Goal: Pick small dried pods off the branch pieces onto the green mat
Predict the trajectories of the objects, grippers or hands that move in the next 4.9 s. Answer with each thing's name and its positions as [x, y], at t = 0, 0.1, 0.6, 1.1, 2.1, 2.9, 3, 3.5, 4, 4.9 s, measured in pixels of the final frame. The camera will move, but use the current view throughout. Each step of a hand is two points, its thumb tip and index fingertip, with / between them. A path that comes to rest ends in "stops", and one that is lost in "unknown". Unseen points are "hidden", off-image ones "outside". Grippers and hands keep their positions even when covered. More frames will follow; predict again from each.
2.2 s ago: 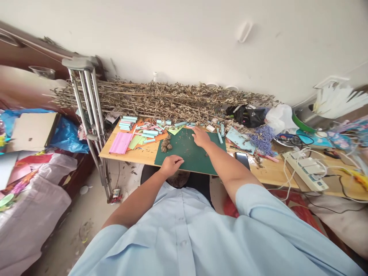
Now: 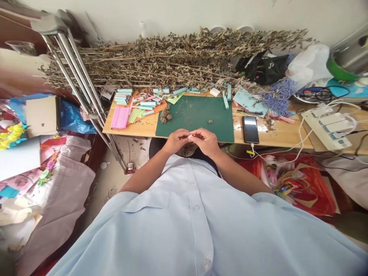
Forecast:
small pink paper tube: [191, 137] [191, 138] [191, 135] [187, 127] [188, 129] stops
small dried herb wad: [210, 121] [210, 121] [210, 121] [212, 120] [201, 130] [201, 127] [201, 127] [202, 127] [202, 128] [197, 131]
left hand: [193, 140]/[192, 137] [193, 139]/[194, 137] [193, 136]/[193, 135] [190, 129]/[190, 127] [192, 131]/[192, 130] stops
right hand: [189, 137]/[190, 135] [189, 137]/[190, 136] [191, 137]/[191, 133] [209, 122]/[211, 120] [198, 125]/[197, 125] [200, 127]/[199, 127] [202, 127]/[200, 127] [202, 129]/[201, 123] [202, 127]/[200, 127] [196, 128]/[197, 126]

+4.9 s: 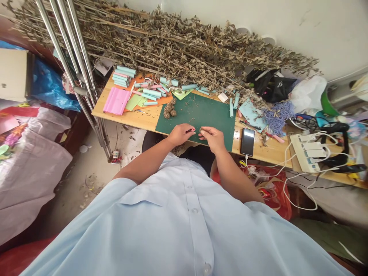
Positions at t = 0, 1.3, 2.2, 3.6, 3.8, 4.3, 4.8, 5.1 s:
right hand: [200, 130]/[201, 128] [194, 130]/[196, 128] [197, 131]/[195, 133] [197, 131]/[193, 133] [195, 132]/[192, 134] [193, 124]/[196, 126] [192, 130]/[189, 130] [193, 132]/[192, 128]

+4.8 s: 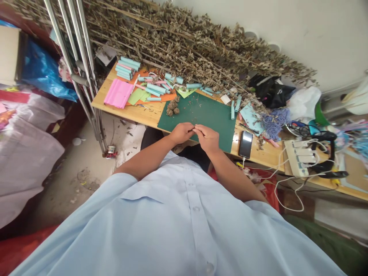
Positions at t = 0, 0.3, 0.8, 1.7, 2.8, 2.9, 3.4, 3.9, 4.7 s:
left hand: [196, 131]/[193, 134] [195, 131]/[195, 134] [196, 131]/[198, 132] [197, 132]/[198, 131] [196, 131]/[200, 128] [196, 131]/[200, 129] stops
right hand: [195, 129]/[192, 128] [196, 131]/[194, 127] [198, 131]/[195, 132] [197, 129]/[196, 130] [199, 131]/[195, 131] [198, 132]/[195, 131] [201, 134]/[199, 133] [203, 130]/[202, 124] [201, 130]/[196, 126]

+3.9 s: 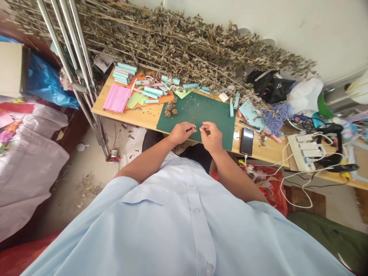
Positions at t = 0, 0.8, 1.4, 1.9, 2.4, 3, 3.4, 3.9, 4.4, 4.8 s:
brown dried herb clump: [174, 112] [174, 112] [174, 112] [174, 112] [172, 111] [206, 126] [205, 132] [208, 133] [210, 132] [209, 130]
left hand: [196, 130]/[196, 130] [195, 131]/[196, 130] [194, 130]/[194, 132] [195, 131]/[194, 131] [195, 132]/[194, 132] [191, 124]/[191, 125] [190, 125]/[189, 126] [186, 132]/[186, 129] [204, 133]/[205, 129] [208, 129]/[204, 126]
right hand: [201, 130]/[201, 124] [200, 129]/[194, 126] [196, 133]/[192, 125] [182, 117]/[180, 112] [174, 117]/[174, 111] [201, 129]/[204, 125] [201, 135]/[201, 130] [202, 135]/[203, 130] [204, 135]/[205, 130] [206, 131]/[205, 129]

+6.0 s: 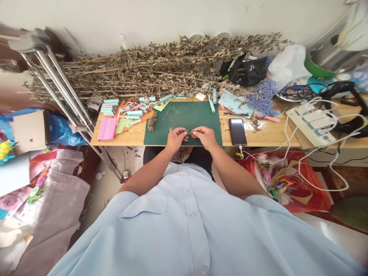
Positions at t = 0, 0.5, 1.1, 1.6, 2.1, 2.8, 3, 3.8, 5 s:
left hand: [187, 132]/[186, 130] [188, 133]/[190, 130] [195, 132]/[194, 130] [194, 133]/[194, 130] [195, 135]/[194, 130] [194, 132]/[191, 128] [193, 131]/[194, 125] [191, 133]/[192, 123] [189, 136]/[191, 132]
right hand: [192, 131]/[193, 131] [194, 130]/[194, 128] [195, 132]/[195, 130] [194, 135]/[196, 132] [195, 135]/[195, 134] [198, 133]/[198, 131] [201, 128]/[202, 127] [201, 126]/[197, 125] [192, 134]/[189, 134]

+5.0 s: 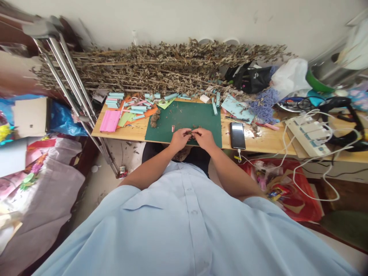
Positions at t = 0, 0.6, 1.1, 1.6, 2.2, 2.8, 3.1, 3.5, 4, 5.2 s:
right hand: [193, 134]/[190, 133] [193, 135]/[190, 135] [198, 129]/[198, 130] [207, 129]/[203, 128] [193, 135]/[190, 135] [193, 134]/[192, 134] [201, 129]/[200, 130] [200, 132]/[197, 130] [193, 135]/[191, 134] [193, 134]/[193, 134]

